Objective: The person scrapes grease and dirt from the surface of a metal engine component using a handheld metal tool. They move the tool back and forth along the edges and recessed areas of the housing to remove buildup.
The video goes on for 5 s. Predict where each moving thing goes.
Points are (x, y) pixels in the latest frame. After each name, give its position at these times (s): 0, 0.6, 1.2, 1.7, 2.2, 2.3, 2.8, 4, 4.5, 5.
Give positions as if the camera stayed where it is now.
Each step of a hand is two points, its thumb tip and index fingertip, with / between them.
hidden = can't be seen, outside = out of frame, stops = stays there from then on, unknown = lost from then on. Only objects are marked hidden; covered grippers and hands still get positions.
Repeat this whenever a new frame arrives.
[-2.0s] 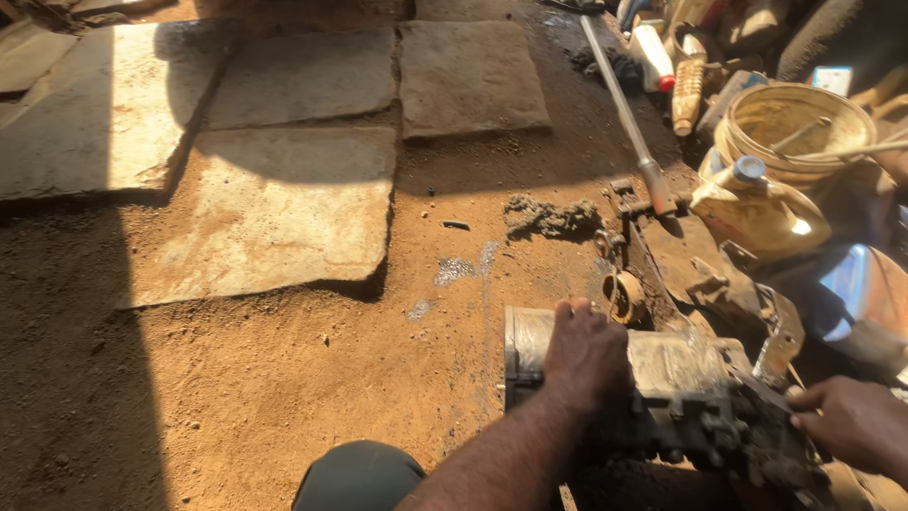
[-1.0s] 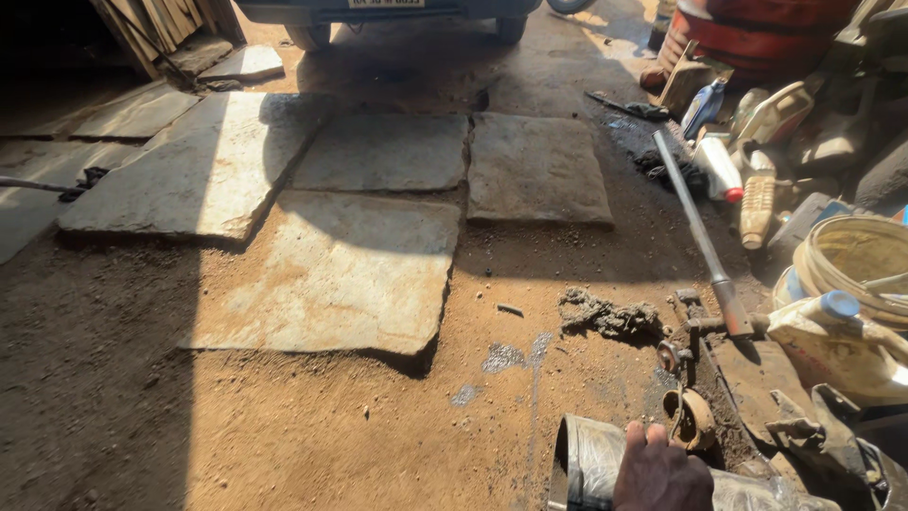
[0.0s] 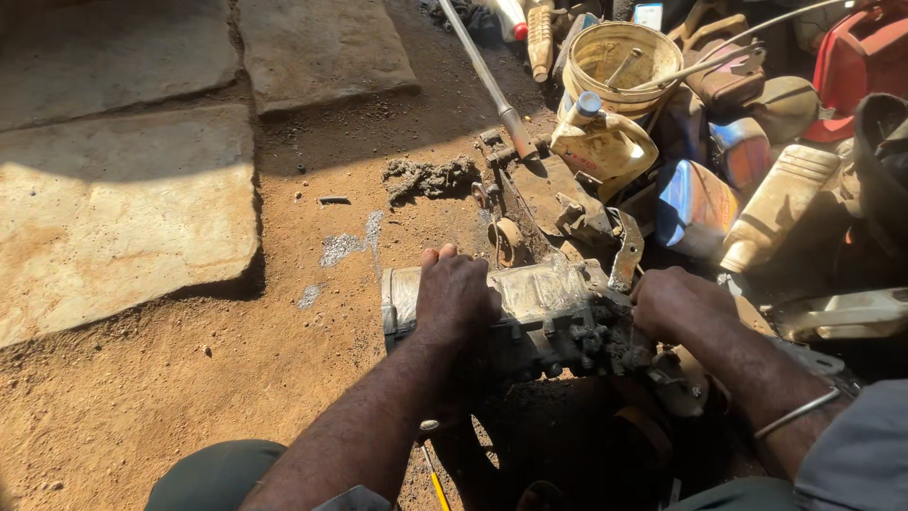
flat steel scraper blade: (717, 326) (698, 347) (733, 336) (756, 324) (774, 319) (770, 313) (774, 288) (760, 277) (776, 269) (767, 274)
right hand: (641, 315)/(628, 305) (642, 318)/(649, 317) (651, 322)/(647, 312) (676, 310)/(676, 294) (687, 311)/(688, 293) (693, 310)/(692, 288) (701, 300)/(693, 284) (703, 290)/(684, 279) (702, 280)/(685, 265) (707, 289)/(687, 275)

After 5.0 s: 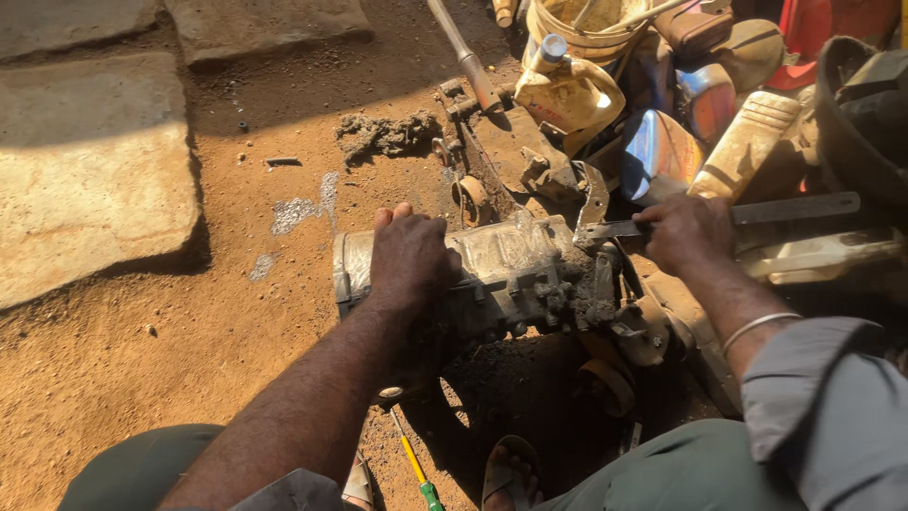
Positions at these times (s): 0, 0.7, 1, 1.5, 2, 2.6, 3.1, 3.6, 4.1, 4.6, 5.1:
right hand: (664, 236)/(645, 223) (670, 237)/(644, 221) (666, 238)/(640, 219) (657, 234)/(636, 213) (658, 228)/(634, 210) (660, 216)/(637, 195) (659, 231)/(630, 211) (654, 234)/(620, 213) (656, 230)/(622, 212) (654, 230)/(621, 215) (654, 231)/(615, 216)

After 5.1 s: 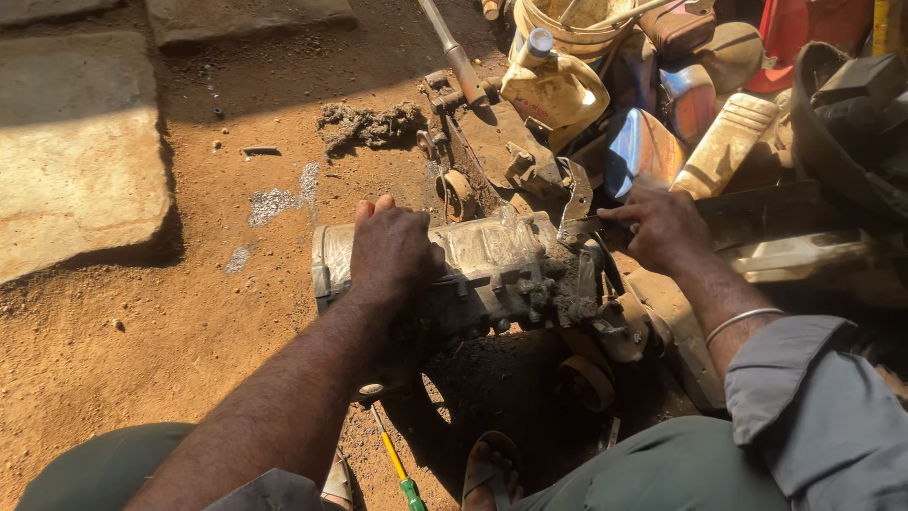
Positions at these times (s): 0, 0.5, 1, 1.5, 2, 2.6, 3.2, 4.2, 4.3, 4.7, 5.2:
flat steel scraper blade: (698, 210) (714, 221) (716, 219) (686, 224) (678, 205) (701, 205) (686, 205) (695, 213) (704, 216) (674, 242) (693, 220)
right hand: (643, 233)/(605, 217) (656, 225)/(621, 202) (660, 225)/(627, 201) (627, 228)/(596, 217) (630, 229)/(593, 216) (645, 220)/(610, 195) (618, 238)/(589, 216) (621, 233)/(599, 205) (638, 225)/(608, 197) (614, 246)/(598, 218) (612, 234)/(605, 219)

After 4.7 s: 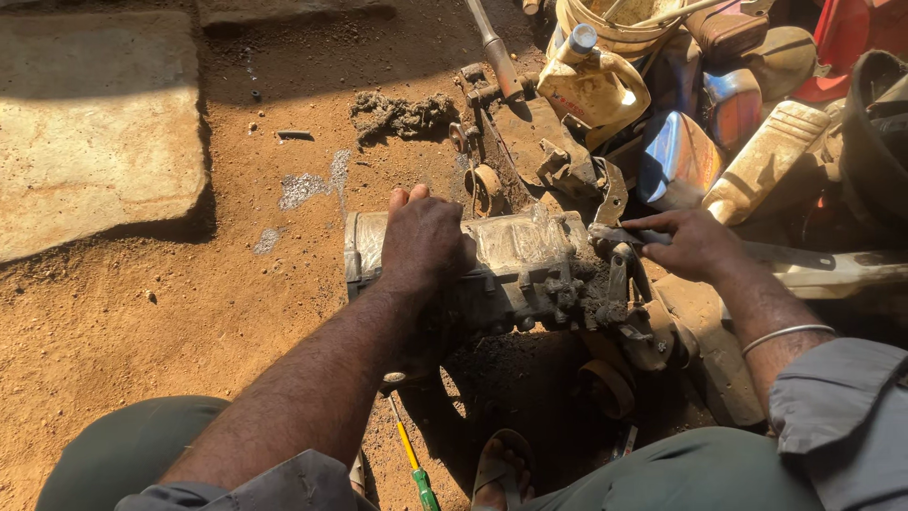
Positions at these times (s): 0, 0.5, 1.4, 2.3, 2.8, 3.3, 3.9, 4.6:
flat steel scraper blade: (709, 248) (731, 227) (723, 211) (724, 219) (724, 256) (716, 261) (740, 216) (619, 301)
greasy metal gearbox housing: (484, 273) (482, 272) (474, 273) (483, 269) (486, 271) (485, 271) (478, 277) (487, 293)
left hand: (457, 237)/(449, 234) (455, 239)/(445, 240) (454, 241)/(444, 238) (465, 239)/(454, 237) (460, 239)/(449, 235) (460, 238)/(450, 232) (459, 240)/(447, 232) (387, 237)/(330, 245)
right hand: (645, 249)/(631, 221) (644, 237)/(637, 221) (644, 234)/(625, 219) (644, 236)/(627, 218) (647, 231)/(644, 204) (636, 237)/(634, 210) (668, 187)/(681, 155) (552, 285)/(559, 242)

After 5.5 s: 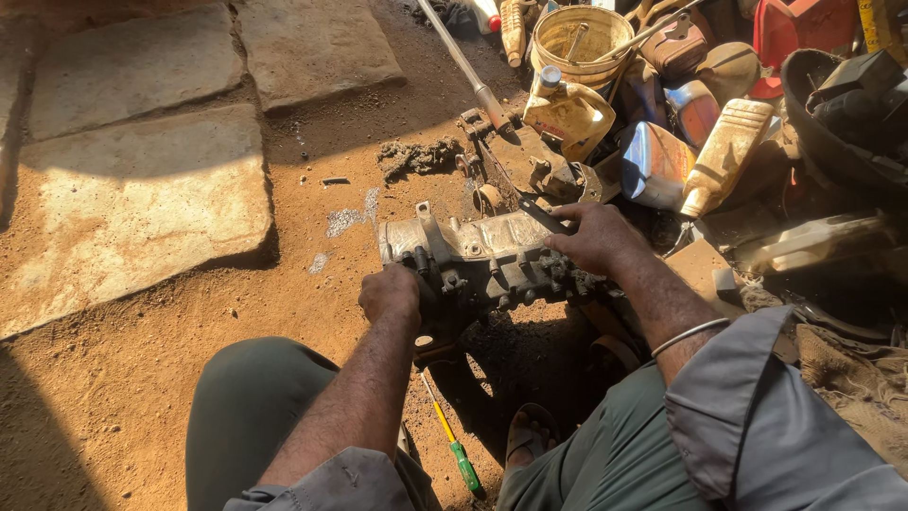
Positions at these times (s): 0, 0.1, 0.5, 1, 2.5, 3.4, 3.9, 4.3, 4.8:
flat steel scraper blade: (599, 255) (599, 256) (603, 261) (602, 256) (623, 205) (601, 248) (582, 208) (579, 229) (549, 229)
left hand: (389, 268)/(396, 286) (390, 270)/(396, 286) (393, 271)/(395, 282) (394, 254)/(393, 268) (399, 217)/(385, 235) (404, 217)/(390, 230) (410, 219)/(391, 231) (411, 218)/(392, 232) (389, 218)/(378, 234)
right hand: (545, 243)/(553, 216) (543, 245)/(551, 218) (549, 252)/(559, 224) (552, 249)/(560, 228) (560, 204)/(564, 197) (545, 235)/(537, 208) (538, 213)/(528, 180) (540, 225)/(523, 190) (526, 234)/(500, 216)

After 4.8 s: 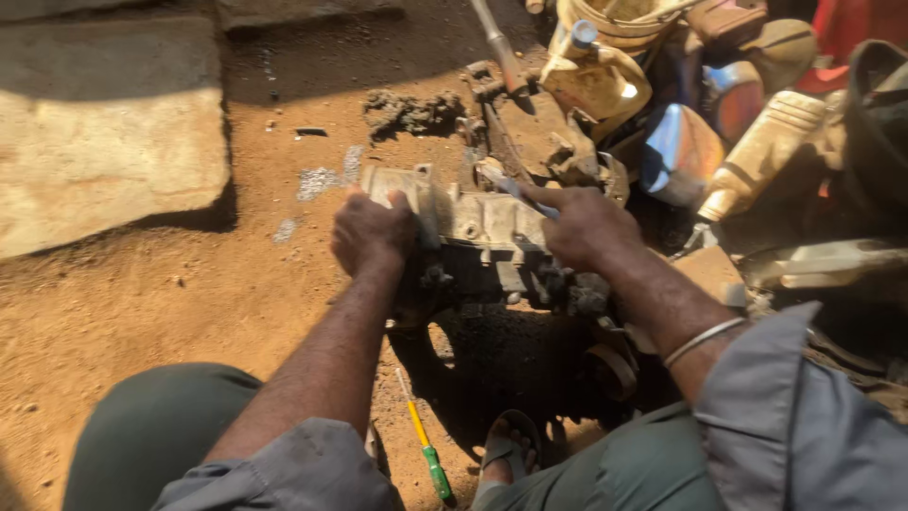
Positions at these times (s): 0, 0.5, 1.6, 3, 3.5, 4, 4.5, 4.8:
flat steel scraper blade: (585, 234) (581, 264) (596, 240) (600, 249) (576, 258) (595, 248) (605, 248) (628, 249)
left hand: (390, 195)/(376, 211) (397, 193)/(381, 207) (394, 195)/(377, 207) (398, 194)/(380, 207) (414, 208)/(401, 216) (388, 194)/(366, 203) stops
right hand: (556, 238)/(525, 209) (553, 248)/(524, 224) (561, 248)/(532, 212) (562, 259)/(548, 239) (581, 262)/(566, 242) (556, 249)/(534, 226) (559, 257)/(538, 230) (570, 253)/(550, 237)

